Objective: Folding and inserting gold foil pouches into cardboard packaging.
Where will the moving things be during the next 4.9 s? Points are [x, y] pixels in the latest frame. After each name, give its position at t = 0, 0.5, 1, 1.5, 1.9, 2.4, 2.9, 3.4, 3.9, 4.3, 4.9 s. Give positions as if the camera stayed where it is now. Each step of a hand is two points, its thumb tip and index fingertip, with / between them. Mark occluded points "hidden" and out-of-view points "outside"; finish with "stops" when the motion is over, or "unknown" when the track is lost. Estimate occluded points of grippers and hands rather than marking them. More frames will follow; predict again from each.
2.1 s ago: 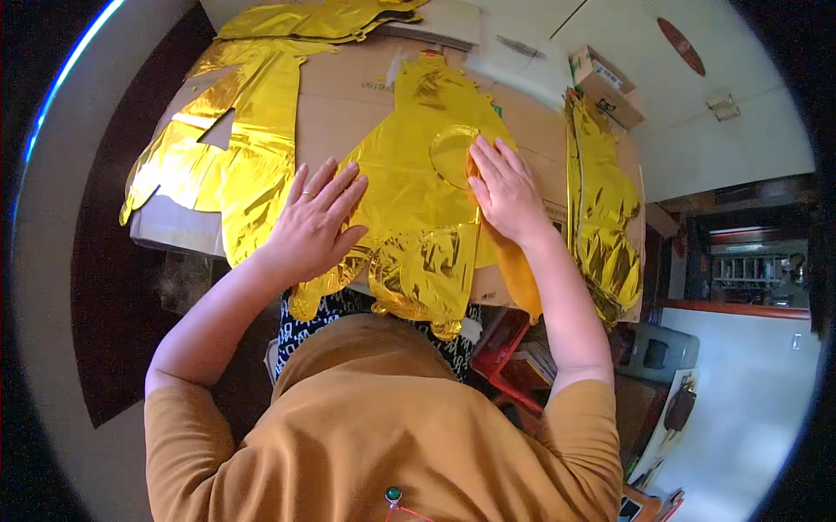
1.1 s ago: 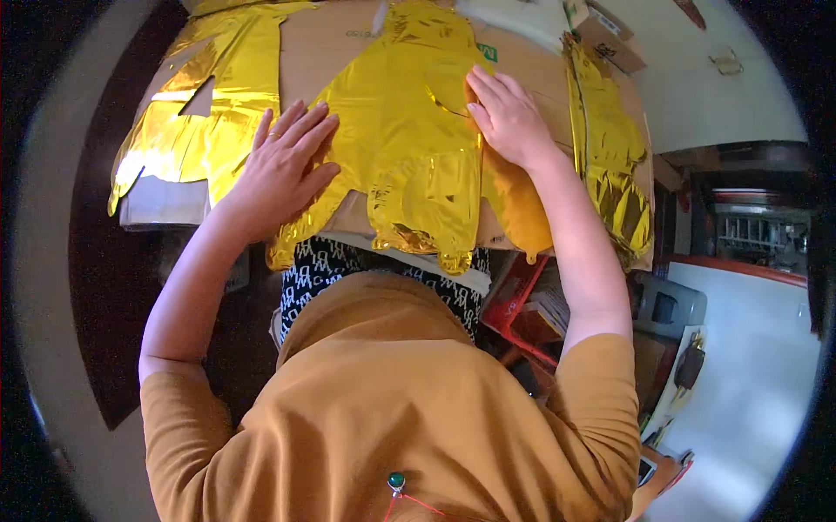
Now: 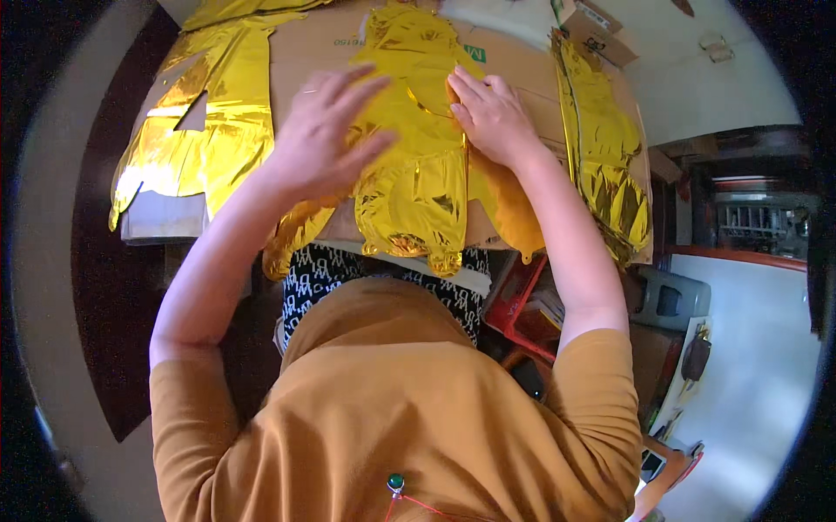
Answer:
gold foil balloon pouch: [408, 130] [416, 133] [431, 139] [412, 137] [409, 135] [411, 138] [404, 141] [408, 141] [405, 140] [407, 136] [385, 133]
left hand: [386, 137]/[383, 74] [430, 157]/[434, 92] [429, 158]/[429, 92] [396, 157]/[429, 91] [382, 142]/[405, 104] [398, 143]/[424, 95] [457, 94]/[468, 67] [454, 95]/[471, 62] [457, 95]/[464, 58] [392, 54]/[389, 30] [274, 232]/[300, 227]
right hand: [458, 106]/[455, 77] [475, 103]/[482, 74] [526, 213]/[544, 213] [427, 225]/[420, 171] [446, 149]/[460, 109] [436, 154]/[454, 109] [435, 156]/[455, 106] [442, 202]/[455, 145] [429, 162]/[456, 111] [430, 160]/[458, 114] [428, 153]/[450, 93]

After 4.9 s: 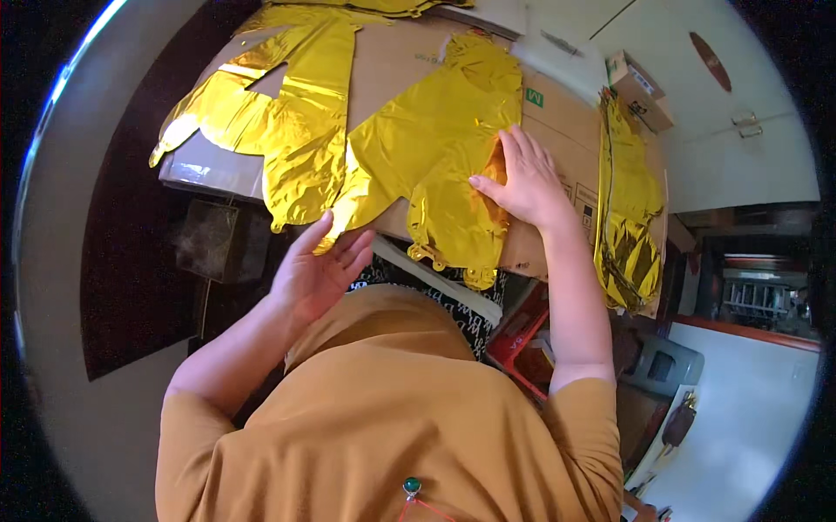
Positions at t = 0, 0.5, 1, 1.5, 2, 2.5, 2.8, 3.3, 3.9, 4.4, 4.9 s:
gold foil balloon pouch: [447, 150] [446, 150] [464, 143] [459, 143] [456, 146] [454, 151] [445, 152] [453, 151] [456, 154] [457, 148] [470, 151]
gold foil balloon pouch: hidden hidden hidden hidden hidden hidden hidden [371, 156] [347, 146] [379, 163] [363, 162]
left hand: [325, 213]/[348, 216] [346, 186]/[372, 180] [428, 192]/[441, 174] [421, 182]/[408, 178] [402, 163]/[401, 164] [357, 156]/[369, 159] [375, 179]/[375, 171] [347, 170]/[339, 153] [302, 171]/[293, 155] [400, 125]/[392, 78] [418, 151]/[426, 142]
right hand: [478, 178]/[508, 129] [475, 180]/[507, 130] [476, 183]/[507, 132] [470, 174]/[483, 159] [447, 167]/[444, 175] [458, 170]/[458, 179] [456, 154]/[449, 162] [455, 161]/[465, 181] [469, 162]/[471, 173] [462, 172]/[467, 184] [479, 179]/[480, 188]

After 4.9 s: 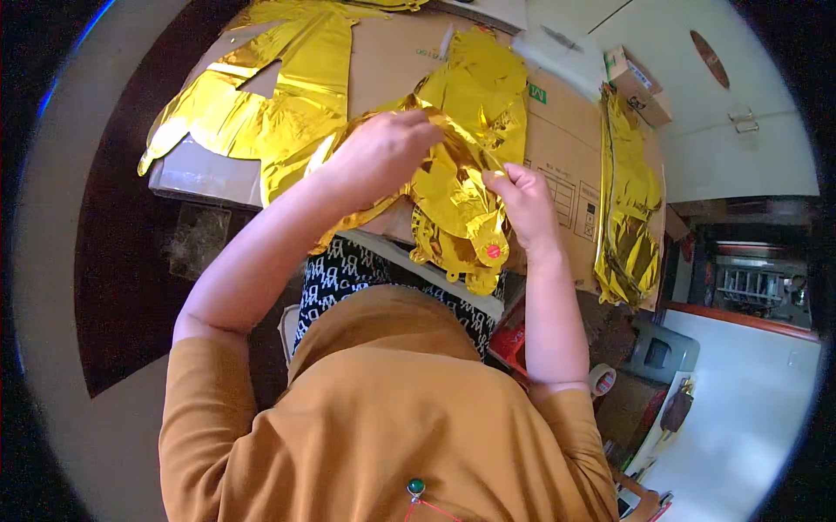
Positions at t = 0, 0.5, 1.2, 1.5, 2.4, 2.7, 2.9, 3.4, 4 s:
gold foil balloon pouch: [475, 150] [472, 152] [466, 150] [459, 157] [466, 175] [468, 171] [467, 171] [548, 152] [640, 298]
gold foil balloon pouch: [366, 163] [383, 171] [372, 171] [376, 166] [357, 136] [349, 144] [341, 142] [428, 152] [420, 144]
left hand: [423, 151]/[431, 142] [405, 126]/[411, 105] [423, 92]/[413, 90] [444, 119]/[430, 109] [440, 151]/[435, 128] [431, 144]/[435, 129] [423, 136]/[430, 131] [441, 128]/[452, 116] [404, 103]/[412, 62]
right hand: [484, 177]/[486, 186] [526, 175]/[516, 166] [506, 150]/[492, 129] [484, 150]/[473, 131] [482, 126]/[459, 97] [473, 122]/[453, 116] [477, 132]/[466, 126] [573, 177]/[573, 173] [711, 334]/[712, 329]

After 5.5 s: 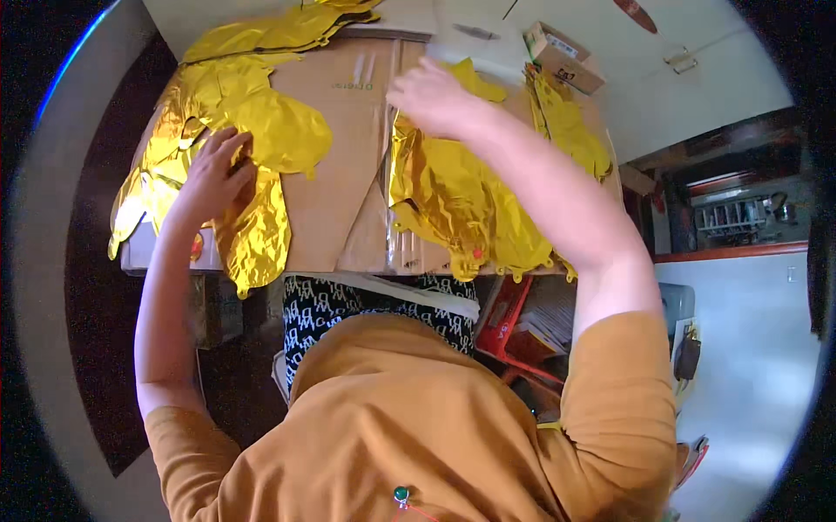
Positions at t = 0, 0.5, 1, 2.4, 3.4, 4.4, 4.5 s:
gold foil balloon pouch: [460, 183] [455, 157] [434, 158] [443, 183] [433, 186] [442, 167] [443, 169]
gold foil balloon pouch: [242, 144] [222, 143] stops
left hand: [245, 166]/[241, 135] [437, 205]/[436, 170] [321, 231]/[331, 242] [402, 210]/[412, 173] [372, 192]/[371, 155] [405, 52]/[406, 59] [406, 53]/[404, 61]
right hand: [415, 115]/[400, 100] [500, 203]/[502, 181] [495, 226]/[496, 200] [457, 88]/[459, 87] [456, 86]/[463, 92] [476, 75]/[471, 72] [477, 75]/[472, 73]

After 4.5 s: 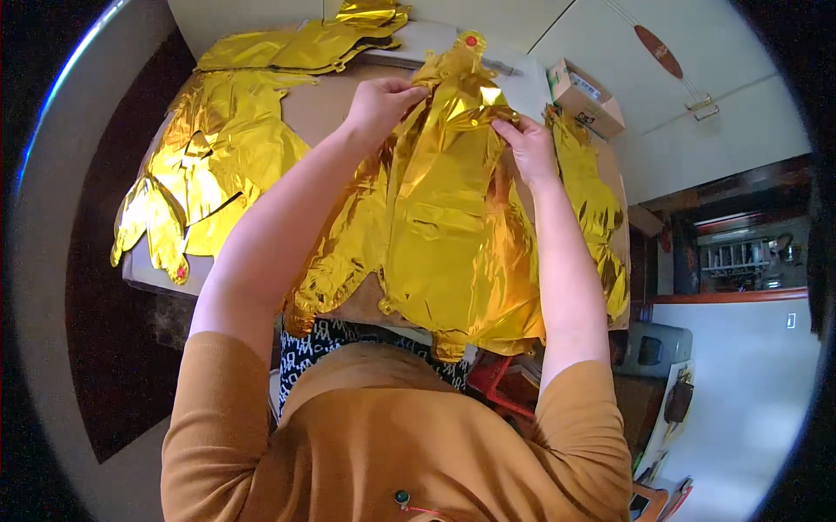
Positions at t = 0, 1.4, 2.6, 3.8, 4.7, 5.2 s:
gold foil balloon pouch: [451, 215] [449, 211] [439, 219] [454, 236] [461, 242] [463, 242]
left hand: [424, 89]/[422, 96] [429, 96]/[430, 85] [383, 167]/[385, 143] [405, 228]/[418, 200] [437, 261]/[448, 227] [432, 262]/[451, 230]
right hand: [496, 118]/[491, 115] [481, 110]/[481, 113] [473, 107]/[475, 109] [509, 338]/[500, 345] [518, 320]/[524, 315] [504, 325]/[504, 329]

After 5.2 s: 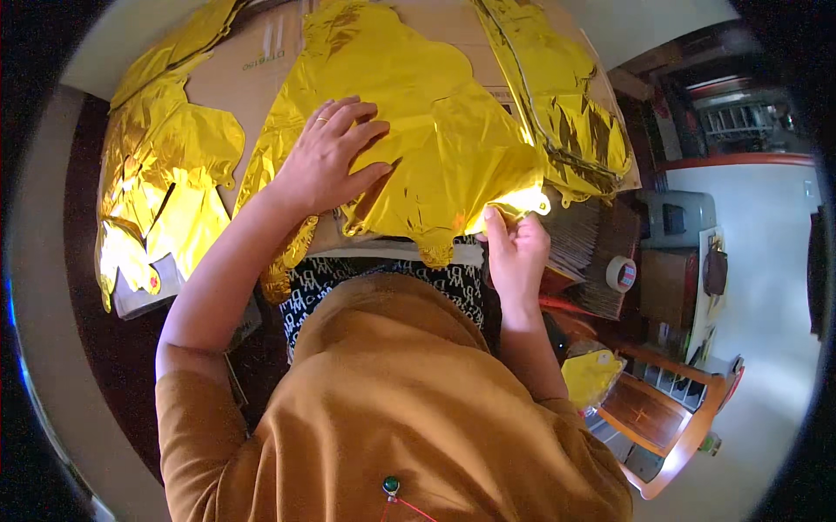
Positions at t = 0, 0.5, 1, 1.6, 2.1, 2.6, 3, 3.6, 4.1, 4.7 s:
gold foil balloon pouch: [405, 130] [411, 131] [409, 130] [393, 134] [404, 136] [398, 137] [395, 132] [375, 116] [394, 124] [387, 126]
left hand: [378, 164]/[384, 122] [392, 177]/[404, 135] [392, 179]/[409, 134] [379, 183]/[411, 133] [389, 148]/[408, 111] unknown
right hand: [488, 208]/[491, 213] [498, 204]/[498, 209] [469, 215]/[480, 211] [445, 214]/[451, 187] [439, 199]/[439, 161] [475, 215]/[456, 183] [456, 222]/[444, 201] [489, 190]/[471, 154] [448, 66]/[460, 62] [431, 61]/[422, 47]

